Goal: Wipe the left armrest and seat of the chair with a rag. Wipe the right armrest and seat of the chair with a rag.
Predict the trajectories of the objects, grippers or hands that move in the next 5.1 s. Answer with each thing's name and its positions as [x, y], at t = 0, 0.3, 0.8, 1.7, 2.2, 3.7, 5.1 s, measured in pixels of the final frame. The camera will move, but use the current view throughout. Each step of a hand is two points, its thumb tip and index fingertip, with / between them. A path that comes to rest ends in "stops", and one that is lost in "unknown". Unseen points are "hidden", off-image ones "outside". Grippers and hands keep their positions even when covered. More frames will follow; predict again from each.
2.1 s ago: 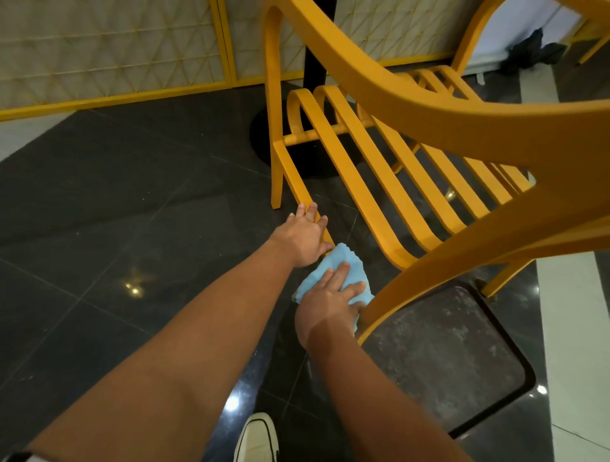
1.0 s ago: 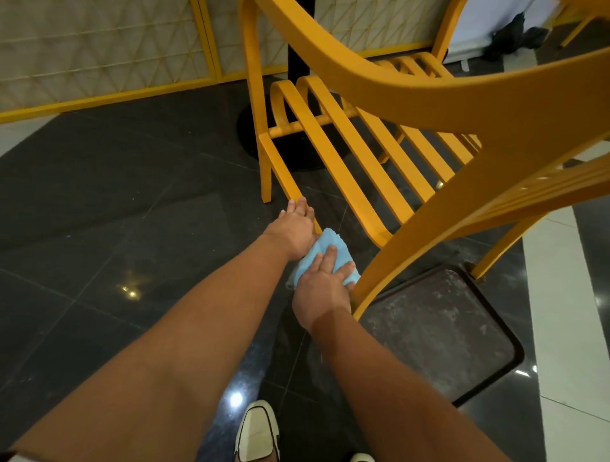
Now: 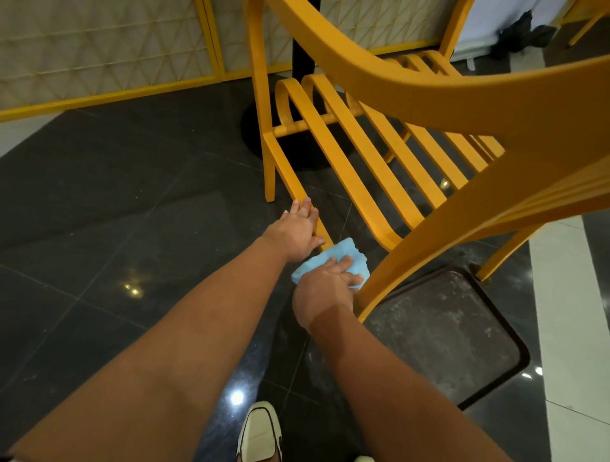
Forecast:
light blue rag: [334, 262] [330, 255] [329, 254] [332, 259] [331, 265] [428, 362] [430, 371]
left hand: [322, 235]/[314, 204] [320, 234]/[313, 204] [321, 229]/[313, 204] [326, 238]/[314, 203] [323, 247]/[320, 237] [384, 311]/[393, 293] [443, 371]/[420, 334]
right hand: [304, 296]/[335, 256] [304, 292]/[328, 250] [298, 288]/[329, 245] [310, 279]/[325, 257] [317, 288]/[327, 260] [503, 378]/[465, 359] [452, 356]/[457, 321]

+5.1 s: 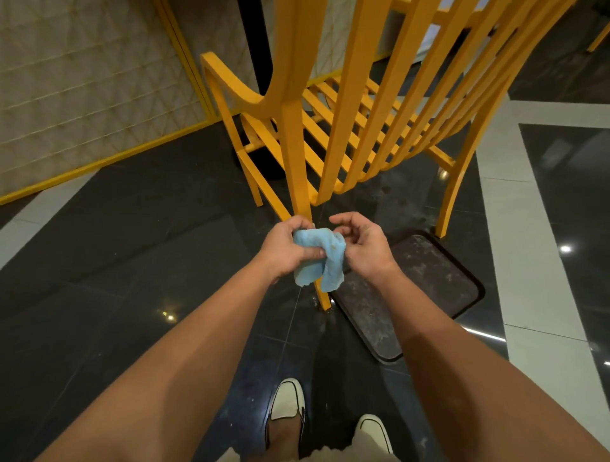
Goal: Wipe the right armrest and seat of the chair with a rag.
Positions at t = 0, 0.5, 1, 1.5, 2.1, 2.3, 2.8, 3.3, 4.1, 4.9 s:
light blue rag: [321, 256] [326, 258] [327, 275] [324, 278] [328, 289] [327, 288] [324, 275] stops
left hand: [328, 254]/[315, 238] [322, 253]/[317, 243] [337, 256]/[334, 247] [322, 262]/[308, 254] [306, 236]/[302, 226] [308, 242]/[304, 229] [313, 251]/[307, 234] [312, 252]/[305, 236] stops
right hand: [331, 245]/[330, 224] [349, 254]/[337, 247] [346, 252]/[335, 257] [332, 263]/[334, 258] [337, 271]/[342, 269] [333, 274]/[339, 271] [320, 275]/[326, 264] [318, 274]/[311, 273] [320, 268]/[307, 272] [316, 278]/[314, 278]

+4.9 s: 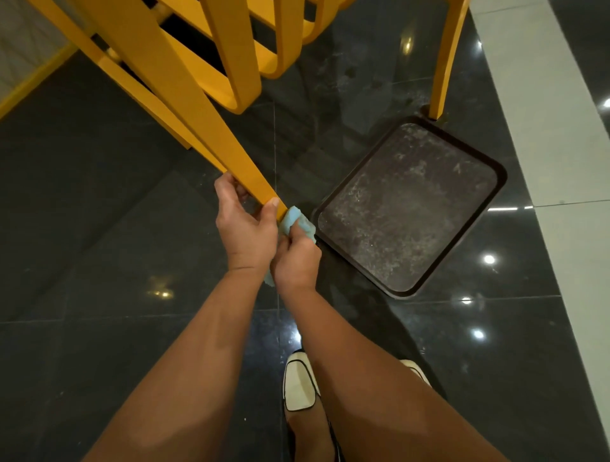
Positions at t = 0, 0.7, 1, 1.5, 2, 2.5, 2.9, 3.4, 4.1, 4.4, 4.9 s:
light blue rag: [297, 224] [296, 211] [297, 217] [300, 221] [307, 223] [308, 227] [308, 232] stops
left hand: [273, 200]/[243, 176] [272, 201]/[245, 183] [279, 201]/[247, 184] [285, 205]/[241, 176] [288, 217]/[259, 200] [288, 213]/[278, 207] [292, 217]/[277, 208] [292, 219]/[278, 208] [293, 219]/[281, 207] [291, 229]/[264, 203] [288, 239]/[286, 204]
right hand: [287, 231]/[286, 230] [283, 229]/[283, 211] [277, 230]/[277, 215] [283, 229]/[286, 217] [294, 236]/[296, 221] [296, 235]/[297, 227] [296, 240]/[295, 233] [295, 239]/[297, 232] [302, 238]/[302, 232] stops

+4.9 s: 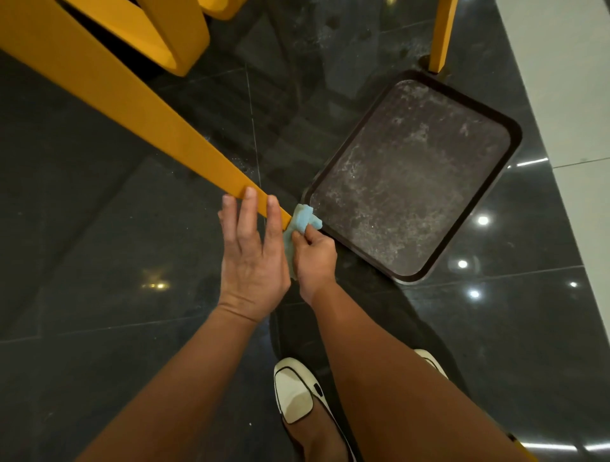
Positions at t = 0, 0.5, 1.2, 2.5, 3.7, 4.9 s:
left hand: [275, 235]/[267, 194] [297, 228]/[264, 185] [280, 223]/[227, 192] [283, 217]/[233, 173] [286, 223]/[234, 190] [279, 222]/[261, 207]

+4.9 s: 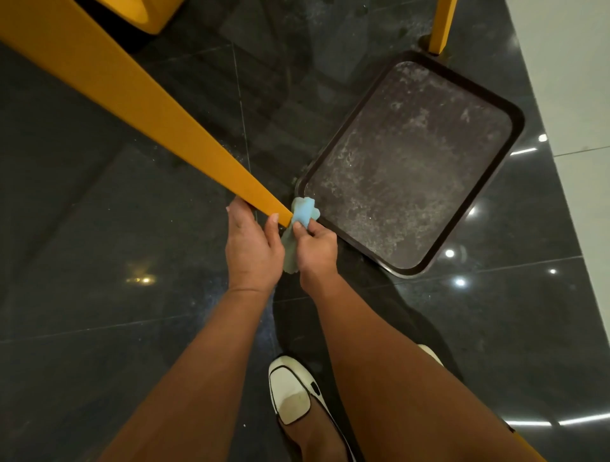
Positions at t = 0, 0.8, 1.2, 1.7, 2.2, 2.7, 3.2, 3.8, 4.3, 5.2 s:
light blue rag: [302, 216] [302, 224] [303, 230] [303, 233] [304, 237] [307, 243] [317, 231] [371, 177] hidden hidden
left hand: [272, 214]/[253, 197] [273, 214]/[257, 200] [273, 214]/[256, 199] [273, 214]/[258, 198] [273, 214]/[259, 197] [275, 215]/[259, 196] [289, 221]/[271, 206] [331, 173]/[336, 180] unknown
right hand: [296, 223]/[296, 218] [304, 224]/[299, 221] [305, 227]/[301, 227] [307, 228]/[304, 233] [306, 238]/[303, 236] [317, 240]/[312, 235] [329, 227]/[317, 217] [400, 155]/[354, 144] unknown

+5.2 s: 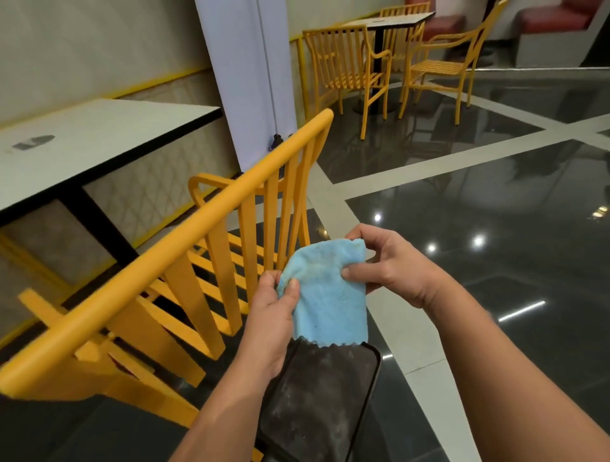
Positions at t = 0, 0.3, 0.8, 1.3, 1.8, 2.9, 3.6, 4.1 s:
light blue rag: [326, 291] [350, 212] outside outside outside outside outside outside
left hand: [297, 275]/[300, 271] [324, 194]/[322, 198] outside outside outside outside outside outside
right hand: [343, 273]/[345, 258] [358, 176]/[357, 169] outside outside outside outside outside outside

